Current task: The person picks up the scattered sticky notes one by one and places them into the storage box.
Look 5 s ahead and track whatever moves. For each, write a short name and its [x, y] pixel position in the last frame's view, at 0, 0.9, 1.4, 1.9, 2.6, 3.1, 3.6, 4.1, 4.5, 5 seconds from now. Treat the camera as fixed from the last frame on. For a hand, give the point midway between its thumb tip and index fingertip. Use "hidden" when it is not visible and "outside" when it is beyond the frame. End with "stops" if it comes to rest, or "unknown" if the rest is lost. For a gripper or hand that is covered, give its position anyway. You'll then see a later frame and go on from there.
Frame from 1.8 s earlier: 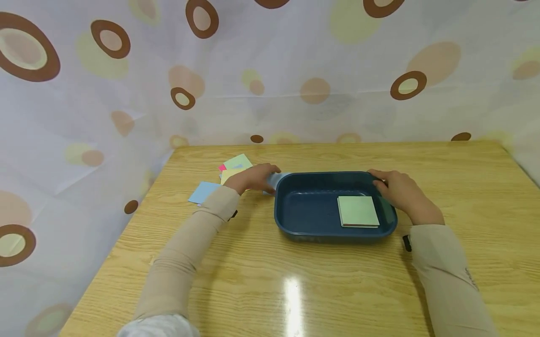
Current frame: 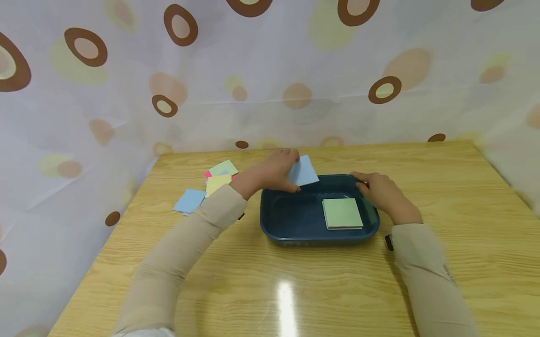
light blue sticky note pad: [302, 172] [346, 210] [346, 212] stops
yellow sticky note pad: [218, 185] [218, 185] [218, 185] [218, 185] [218, 185] [218, 185] [218, 185] [224, 184] [220, 185] [236, 166]
left hand: [305, 175] [349, 208] [349, 211] [349, 211] [348, 193] [246, 163] [232, 179] [231, 178] [228, 178] [243, 165]

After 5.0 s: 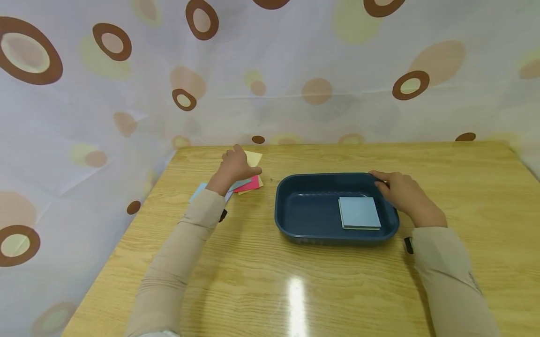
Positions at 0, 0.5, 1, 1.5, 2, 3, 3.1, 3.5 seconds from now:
yellow sticky note pad: [251, 160] [322, 175] [361, 204] [367, 211] [367, 213] [361, 210] stops
left hand: [258, 160] [321, 180] [366, 201] [370, 205] [371, 208] [360, 198] [347, 189] [281, 165]

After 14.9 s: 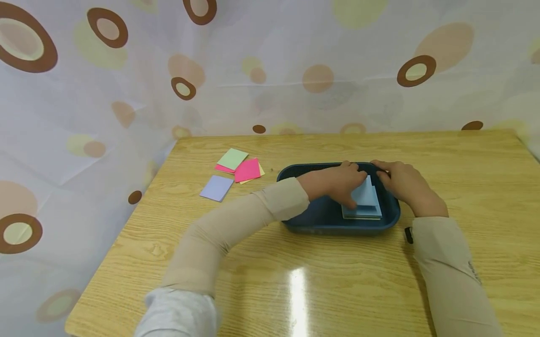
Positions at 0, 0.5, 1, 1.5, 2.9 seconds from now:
light blue sticky note pad: [360, 193] [365, 200] stops
left hand: [365, 190] [368, 197] [369, 198] stops

